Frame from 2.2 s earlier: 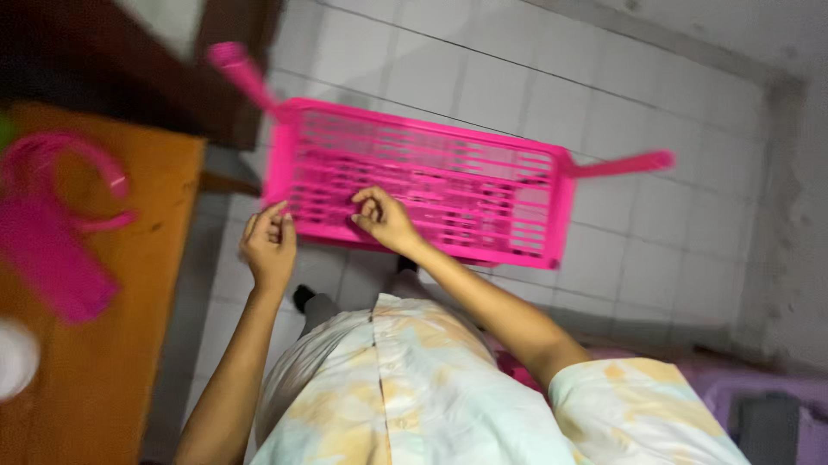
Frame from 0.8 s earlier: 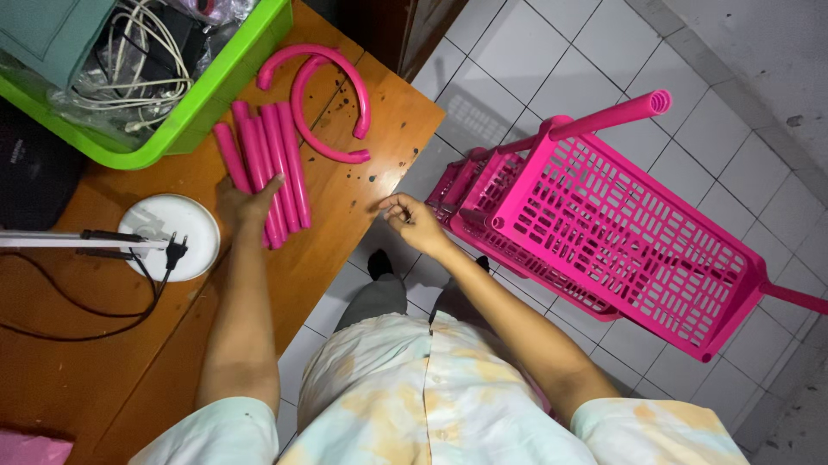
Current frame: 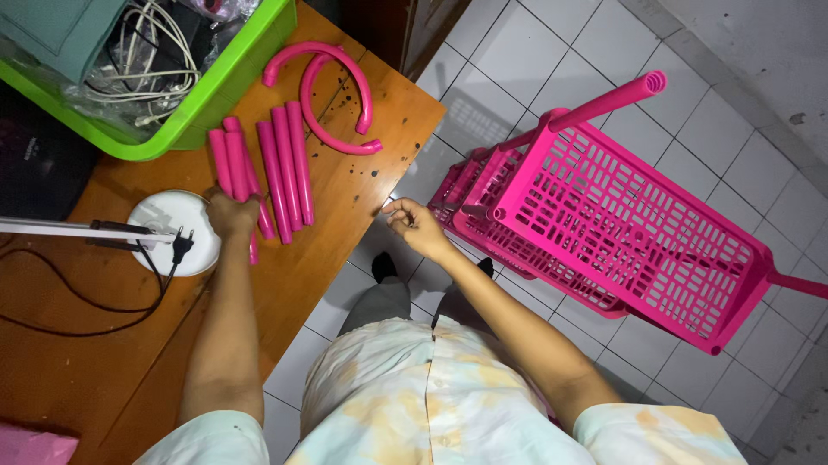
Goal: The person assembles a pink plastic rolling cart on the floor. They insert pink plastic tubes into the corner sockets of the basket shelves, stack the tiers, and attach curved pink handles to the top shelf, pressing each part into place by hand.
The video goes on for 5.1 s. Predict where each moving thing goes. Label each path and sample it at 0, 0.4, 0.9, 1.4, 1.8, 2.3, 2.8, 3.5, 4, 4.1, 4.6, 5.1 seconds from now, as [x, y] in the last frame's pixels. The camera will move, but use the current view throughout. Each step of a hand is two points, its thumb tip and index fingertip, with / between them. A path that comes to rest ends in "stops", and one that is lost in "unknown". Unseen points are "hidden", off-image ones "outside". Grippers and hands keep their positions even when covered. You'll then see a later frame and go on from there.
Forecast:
straight pink plastic tube: [247, 185] [243, 180] [415, 234] [618, 222] [632, 225] [589, 190] [598, 189] [545, 182] [544, 174] [547, 172] [569, 175] [569, 175]
straight pink plastic tube: [225, 178] [224, 173] [378, 227] [531, 203] [495, 180] [478, 183] [481, 182] [471, 183] [474, 185] [474, 185] [491, 230] [568, 259]
straight pink plastic tube: [241, 191] [239, 189] [367, 237] [504, 222] [483, 191] [465, 190] [469, 191] [461, 189] [463, 190] [464, 190] [479, 228] [541, 263]
left hand: [260, 197]/[239, 192] [257, 198]/[243, 196] [384, 262]/[393, 230] [529, 231]/[526, 208] [510, 192]/[498, 179] [489, 189]/[479, 184] [490, 186]/[487, 181] [478, 187]/[475, 175] [480, 185]/[477, 173] [480, 181]/[479, 172] [502, 221]/[496, 224] [553, 237]/[551, 244]
right hand: [391, 225]/[386, 213] [394, 226]/[389, 216] [417, 238]/[400, 212] [594, 215]/[588, 205] [563, 215]/[561, 196] [531, 190]/[536, 177] [533, 197]/[533, 185] [515, 191]/[520, 174] [511, 190]/[522, 184] [512, 189]/[523, 183] [555, 197]/[563, 190] [615, 265]/[579, 275]

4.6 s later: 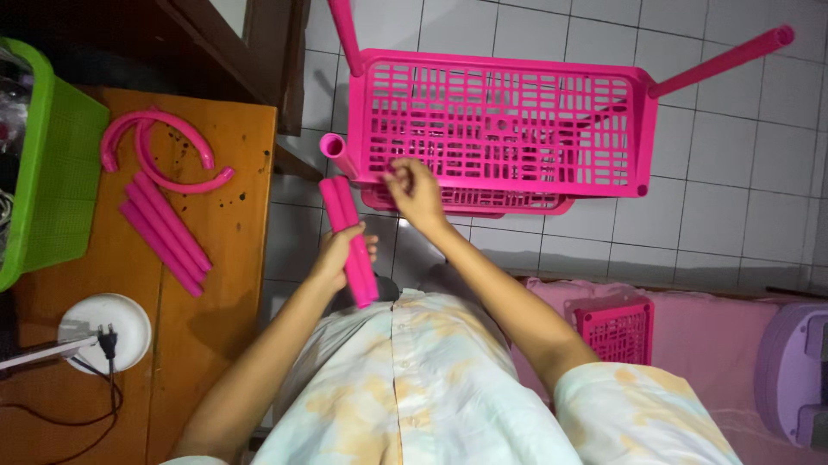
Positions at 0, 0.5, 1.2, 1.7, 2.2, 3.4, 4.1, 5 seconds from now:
straight pink plastic tube: [358, 238] [442, 232] [728, 180] [699, 184] [702, 199] [712, 202] [711, 194] [669, 202]
straight pink plastic tube: [344, 243] [418, 242] [496, 182] [489, 144] [479, 136] [483, 132] [485, 134] [481, 139]
left hand: [361, 225]/[363, 228] [412, 215]/[425, 218] [523, 176]/[501, 163] [484, 185]/[501, 151] [513, 192]/[479, 142] [514, 191]/[481, 139] [515, 191]/[483, 141] [514, 198]/[480, 148]
right hand: [388, 179]/[395, 168] [453, 221]/[443, 241] [644, 196]/[651, 180] [617, 182]/[635, 172] [621, 189]/[638, 180] [627, 193]/[640, 184] [632, 197]/[643, 187] [616, 197]/[629, 192]

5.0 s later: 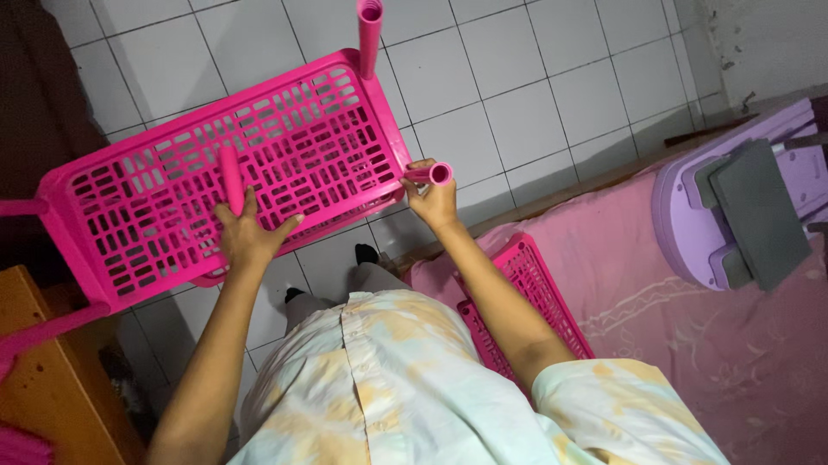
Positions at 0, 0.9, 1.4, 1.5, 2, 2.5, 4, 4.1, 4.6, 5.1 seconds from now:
straight pink plastic tube: [233, 185] [170, 218] [76, 383] [65, 413] [19, 447] outside outside outside hidden hidden
pink slotted basket shelf: [533, 320] [533, 320] [533, 320] [533, 320] [533, 320] [533, 320] [533, 320] [533, 320] [502, 295] [496, 305]
left hand: [301, 225]/[246, 190] [224, 228]/[187, 210] [91, 372]/[100, 348] [70, 399]/[89, 373] outside/[96, 460] outside [315, 336]/[321, 325] [340, 335]/[346, 324] [391, 333]/[395, 324] [394, 331]/[399, 324]
right hand: [402, 179]/[411, 169] [240, 271]/[232, 259] [183, 350]/[166, 341] [158, 380]/[150, 371] [89, 435]/[87, 411] outside/[55, 439] [448, 314]/[459, 302] [462, 315]/[485, 300] [461, 340]/[494, 312] [472, 355]/[495, 325]

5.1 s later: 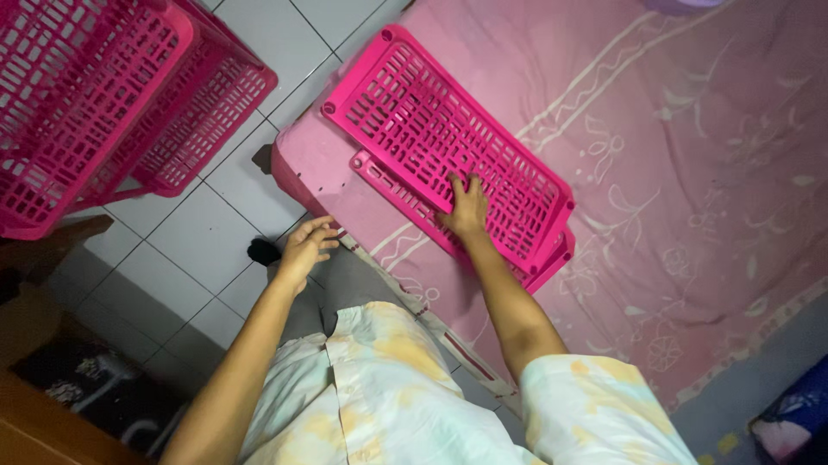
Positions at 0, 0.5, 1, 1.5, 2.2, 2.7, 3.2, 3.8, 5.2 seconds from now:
pink slotted basket shelf: [448, 152] [402, 146] [136, 170] outside outside outside outside outside outside
left hand: [324, 229]/[331, 220] [236, 215]/[264, 191] outside/[6, 276] outside outside outside outside outside outside
right hand: [440, 221]/[453, 175] [426, 230]/[429, 198] [284, 237]/[213, 214] outside outside outside outside outside outside

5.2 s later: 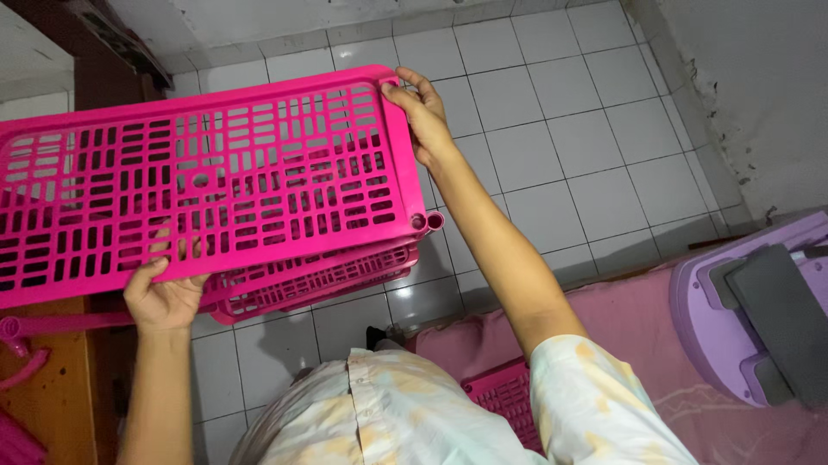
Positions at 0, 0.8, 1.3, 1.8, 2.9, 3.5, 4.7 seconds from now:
straight pink plastic tube: [430, 225] [422, 197] [419, 196] hidden hidden hidden hidden
pink slotted basket shelf: [199, 181] [194, 163] [200, 162] [192, 172] [212, 182] [215, 187] [210, 196]
left hand: [157, 261]/[166, 226] [310, 213]/[325, 199] [318, 212]/[325, 192] [332, 218]/[330, 198] [332, 224]/[357, 223] outside/[8, 321] [101, 335]/[94, 293]
right hand: [386, 85]/[395, 68] [418, 207]/[413, 177] [413, 202]/[412, 182] [418, 202]/[417, 179] [434, 188]/[437, 160] [200, 278]/[166, 262] [70, 344]/[37, 319]

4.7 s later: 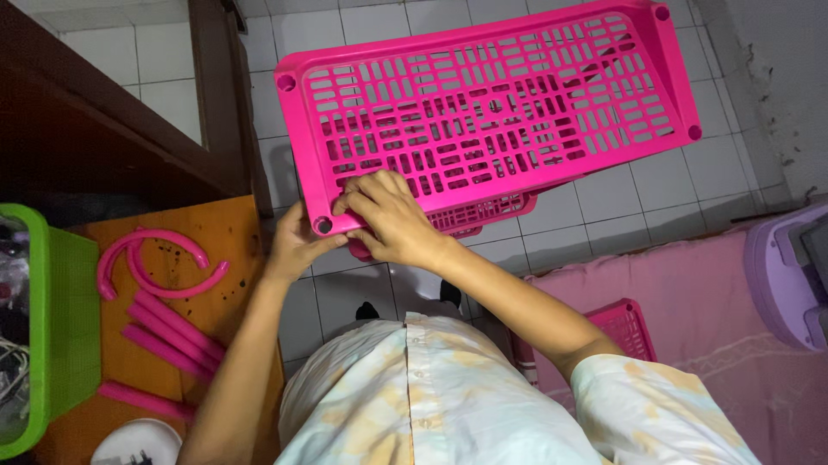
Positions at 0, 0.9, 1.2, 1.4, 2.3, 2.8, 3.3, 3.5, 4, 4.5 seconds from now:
pink slotted basket shelf: [493, 107] [491, 102] [494, 97] [494, 97] [491, 98] [495, 102] [497, 101] [498, 95] [493, 88] [489, 90]
left hand: [342, 240]/[330, 201] [327, 224]/[325, 202] [331, 228]/[328, 197] [321, 221]/[325, 192] [293, 95]/[286, 72] [296, 99]/[300, 86] [297, 97]/[301, 88] [286, 93]/[285, 72] [309, 79]/[278, 50] [302, 76]/[268, 62]
right hand: [351, 238]/[340, 208] [350, 223]/[340, 195] [353, 219]/[342, 192] [352, 219]/[339, 190] [289, 53]/[302, 18] [283, 61]/[310, 55] [290, 60]/[308, 43] [292, 56]/[309, 40] [337, 53]/[333, 17] [352, 89]/[344, 46]

